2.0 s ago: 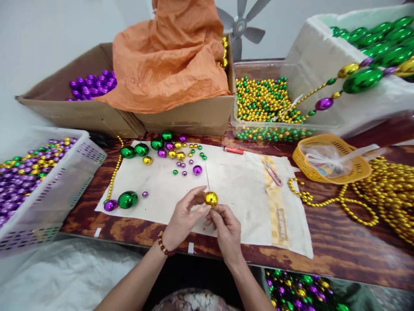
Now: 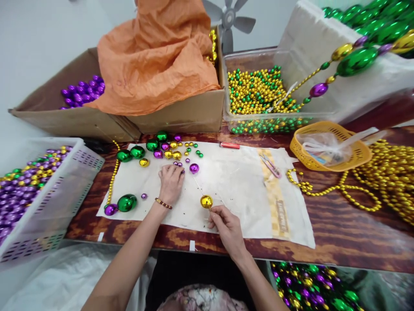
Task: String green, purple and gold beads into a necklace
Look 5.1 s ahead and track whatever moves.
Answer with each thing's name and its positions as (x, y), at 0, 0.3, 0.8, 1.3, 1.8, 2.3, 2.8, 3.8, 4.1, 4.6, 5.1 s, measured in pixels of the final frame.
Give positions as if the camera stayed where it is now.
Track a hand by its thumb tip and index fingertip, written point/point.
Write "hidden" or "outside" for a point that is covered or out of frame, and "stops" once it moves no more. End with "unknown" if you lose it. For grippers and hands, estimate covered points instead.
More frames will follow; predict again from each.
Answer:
long beading needle: (201, 188) (201, 188) (200, 189) (196, 197) (198, 196) (211, 181) (203, 186) (195, 191) stops
gold bead: (206, 201) (206, 201) (205, 201) (203, 208) (205, 206) (214, 202) (211, 206) (203, 209) (201, 207) stops
small green bead: hidden hidden (176, 171) (182, 177) (191, 183) (214, 192) (207, 198) (197, 201) (195, 200) (192, 199) (194, 195)
purple bead: (194, 168) (194, 168) (194, 168) (194, 168) (194, 168) (194, 167) (189, 174) (184, 177) (181, 180) (183, 184) (190, 185)
left hand: (183, 173)/(185, 171) (184, 173)/(185, 170) (177, 175)/(178, 171) (182, 177)/(185, 172) (190, 183)/(191, 174) (198, 171)/(196, 162) (190, 179)/(188, 167) (182, 180)/(181, 167) (180, 184)/(178, 170) (182, 189)/(179, 176) (188, 187)/(187, 178)
right hand: (212, 212)/(210, 216) (212, 212)/(209, 215) (212, 213)/(209, 215) (211, 219)/(207, 222) (212, 216)/(208, 219) (218, 214)/(216, 215) (216, 215)/(214, 219) (208, 216)/(205, 221) (206, 214)/(203, 218) (203, 214)/(200, 219) (203, 211)/(204, 216)

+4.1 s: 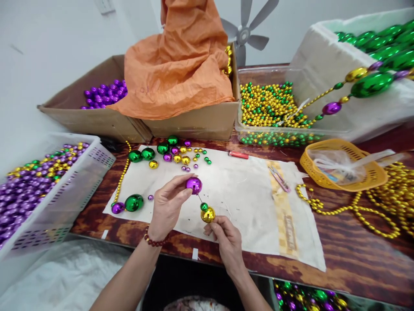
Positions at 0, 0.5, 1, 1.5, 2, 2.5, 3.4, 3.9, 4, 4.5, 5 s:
long beading needle: (200, 199) (200, 201) (202, 199) (210, 177) (212, 178) (209, 179) (206, 181) (202, 184) (202, 185) (209, 189) (244, 198)
gold bead: (208, 214) (206, 214) (207, 212) (217, 208) (220, 208) (219, 209) (217, 211) (216, 215) (215, 215) (212, 207) (216, 217)
small green bead: (204, 206) (202, 205) (204, 202) (215, 199) (218, 198) (216, 199) (213, 202) (212, 205) (211, 205) (210, 197) (224, 211)
purple bead: (193, 185) (194, 190) (199, 191) (212, 188) (214, 187) (212, 188) (209, 190) (206, 193) (205, 193) (209, 186) (234, 203)
small gold bead: hidden hidden hidden hidden hidden hidden (201, 169) (199, 173) (199, 173) (207, 176) (244, 199)
left hand: (193, 189)/(191, 175) (194, 194)/(191, 181) (198, 193)/(197, 183) (201, 171)/(204, 167) (210, 163)/(214, 164) (199, 165)/(201, 160) (199, 167)/(203, 163) (198, 174)/(199, 169) (198, 174)/(199, 169) (208, 176)/(211, 171) (246, 194)/(245, 191)
right hand: (212, 222)/(209, 226) (210, 221)/(206, 226) (210, 219)/(210, 223) (221, 216)/(219, 220) (225, 216)/(223, 222) (224, 217)/(222, 223) (224, 221)/(221, 226) (222, 224)/(220, 230) (222, 224)/(219, 231) (214, 219)/(212, 225) (245, 191)/(244, 193)

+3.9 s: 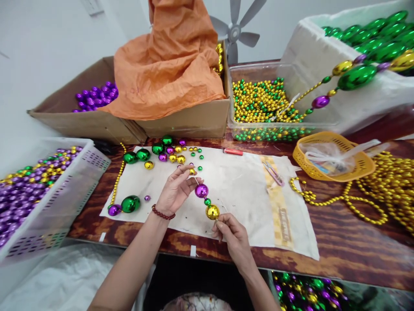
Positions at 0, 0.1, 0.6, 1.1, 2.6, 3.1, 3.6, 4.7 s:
long beading needle: (197, 182) (197, 183) (204, 187) (238, 194) hidden hidden (293, 190) (235, 181)
gold bead: (212, 212) (212, 212) (208, 205) (212, 215) hidden hidden (151, 201) (151, 201)
small green bead: (208, 202) (207, 203) (206, 195) (220, 207) hidden hidden (159, 194) (159, 194)
purple bead: (201, 191) (201, 191) (204, 184) (229, 200) (172, 195) (169, 194) stops
small gold bead: (192, 171) (192, 172) (202, 174) (238, 195) (177, 197) stops
large green bead: (130, 157) (130, 157) (130, 157) (130, 157) (130, 157) (130, 157) (130, 158) (215, 198)
left hand: (191, 172)/(193, 168) (192, 172)/(193, 168) (202, 173)/(205, 169) (240, 190)/(240, 187) (176, 199)/(178, 198) (174, 195)/(176, 187) (136, 161)/(129, 153) (210, 197)/(215, 185)
right hand: (218, 220)/(216, 226) (217, 220)/(216, 227) (210, 216)/(208, 222) (239, 187)/(239, 189) unknown

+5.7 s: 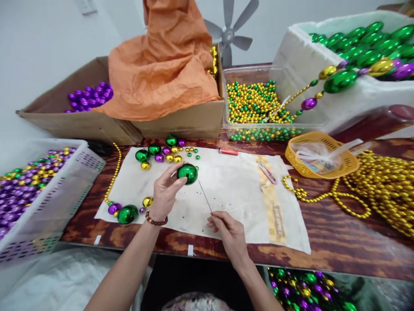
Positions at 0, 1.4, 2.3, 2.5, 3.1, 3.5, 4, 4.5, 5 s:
long beading needle: (205, 196) (201, 204) (202, 178) (206, 180) (204, 182) (200, 186) (199, 188) (195, 180) (213, 181)
large green bead: (187, 175) (190, 185) (205, 195) (210, 196) (208, 196) (205, 200) (205, 202) (204, 196) (212, 202)
small light purple bead: (182, 177) (182, 177) (182, 177) (182, 177) (183, 175) (187, 171) (187, 173) (199, 186) (214, 196)
left hand: (187, 179)/(184, 163) (190, 190)/(190, 173) (207, 200)/(205, 182) (197, 189)/(199, 181) (183, 176)/(186, 176) (187, 169)/(191, 168) (187, 170)/(192, 168) (198, 180)/(200, 178) (215, 176)/(219, 178)
right hand: (214, 217)/(209, 217) (204, 213)/(201, 215) (213, 210)/(212, 212) (215, 208)/(215, 211) (214, 208)/(214, 213) (213, 212)/(213, 217) (213, 213)/(213, 219) (213, 208)/(212, 214) (221, 196)/(218, 191)

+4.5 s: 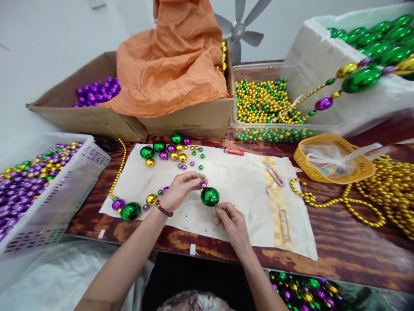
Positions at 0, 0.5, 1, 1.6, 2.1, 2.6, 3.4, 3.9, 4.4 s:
long beading needle: (200, 179) (220, 181) (239, 173) (222, 179) (205, 189) (203, 190) (208, 196) (211, 178) (208, 180)
large green bead: (210, 196) (217, 204) (234, 203) stops
small light purple bead: (204, 186) (222, 197) (222, 199) stops
gold bead: (182, 157) (182, 157) (186, 160) (193, 163) (190, 162) (191, 164) (205, 182) (212, 193) (213, 195)
left hand: (203, 180)/(205, 178) (223, 177)/(226, 178) (185, 156)/(181, 155) (195, 170)/(196, 156) (191, 168)/(189, 154) (192, 169)/(190, 156) (206, 189)/(204, 174) (198, 170)/(201, 167) (204, 164)/(205, 162)
right hand: (217, 208)/(216, 214) (227, 196)/(223, 191) (239, 192)/(234, 195) (224, 205)/(217, 202) (214, 210)/(208, 210) (212, 210)/(206, 210) (211, 207)/(206, 207) (213, 207)/(209, 206) (217, 207)/(212, 208)

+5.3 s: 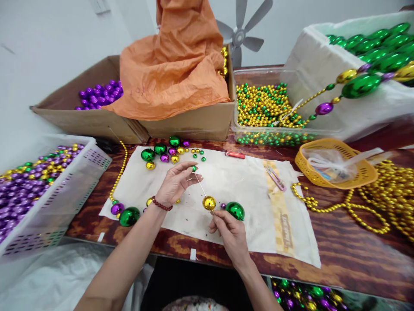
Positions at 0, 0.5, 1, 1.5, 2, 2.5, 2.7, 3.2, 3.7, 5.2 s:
long beading needle: (202, 187) (200, 184) (192, 187) (194, 186) (195, 184) (196, 186) (198, 187) (201, 192) (198, 192) (201, 180)
small green bead: (194, 168) (204, 196) (197, 199) (202, 198) (202, 197) (202, 198) (203, 197) (204, 199) (200, 198) (212, 199)
purple bead: (164, 158) (166, 158) (166, 156) (186, 169) (186, 165) (186, 167) (189, 170) (194, 180) (195, 187) (206, 190)
left hand: (194, 168)/(196, 164) (166, 157)/(165, 157) (171, 159)/(168, 154) (187, 176)/(186, 163) (185, 167)/(184, 157) (184, 168)/(184, 158) (188, 172)/(188, 161) (195, 186)/(192, 172) (195, 191)/(192, 177) (192, 151)/(195, 149)

